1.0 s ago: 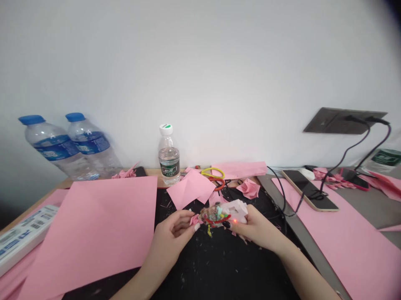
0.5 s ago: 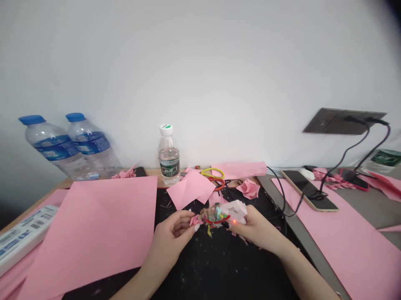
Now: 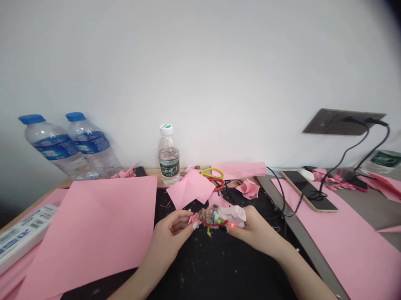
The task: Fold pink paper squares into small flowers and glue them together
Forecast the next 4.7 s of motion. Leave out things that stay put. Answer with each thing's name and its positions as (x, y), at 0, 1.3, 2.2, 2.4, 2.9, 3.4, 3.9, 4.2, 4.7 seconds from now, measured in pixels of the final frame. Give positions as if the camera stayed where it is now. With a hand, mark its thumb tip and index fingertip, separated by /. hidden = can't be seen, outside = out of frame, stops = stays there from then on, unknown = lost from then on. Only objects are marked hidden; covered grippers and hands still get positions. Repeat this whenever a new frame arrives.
small pink paper flower: (194, 220) (192, 216) (200, 226) (202, 227) (203, 231) stops
pale pink hot glue gun: (224, 216) (224, 199) (216, 206) (220, 208) stops
left hand: (199, 222)/(196, 217) (194, 217)/(192, 212) (202, 231)/(204, 223) (203, 232)/(204, 224) (204, 235)/(205, 231) stops
right hand: (229, 227)/(240, 231) (233, 207)/(230, 190) (230, 237)/(217, 217) (218, 237)/(209, 222) (213, 231)/(209, 233) stops

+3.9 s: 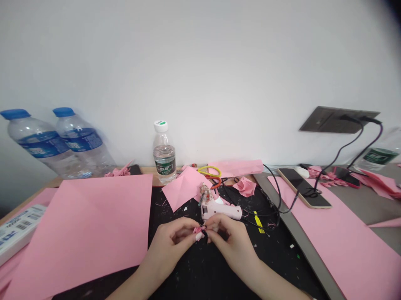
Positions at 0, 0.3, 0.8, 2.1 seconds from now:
right hand: (207, 231)/(205, 230) (209, 231)/(204, 228) (209, 230)/(204, 229) (208, 230)/(205, 242)

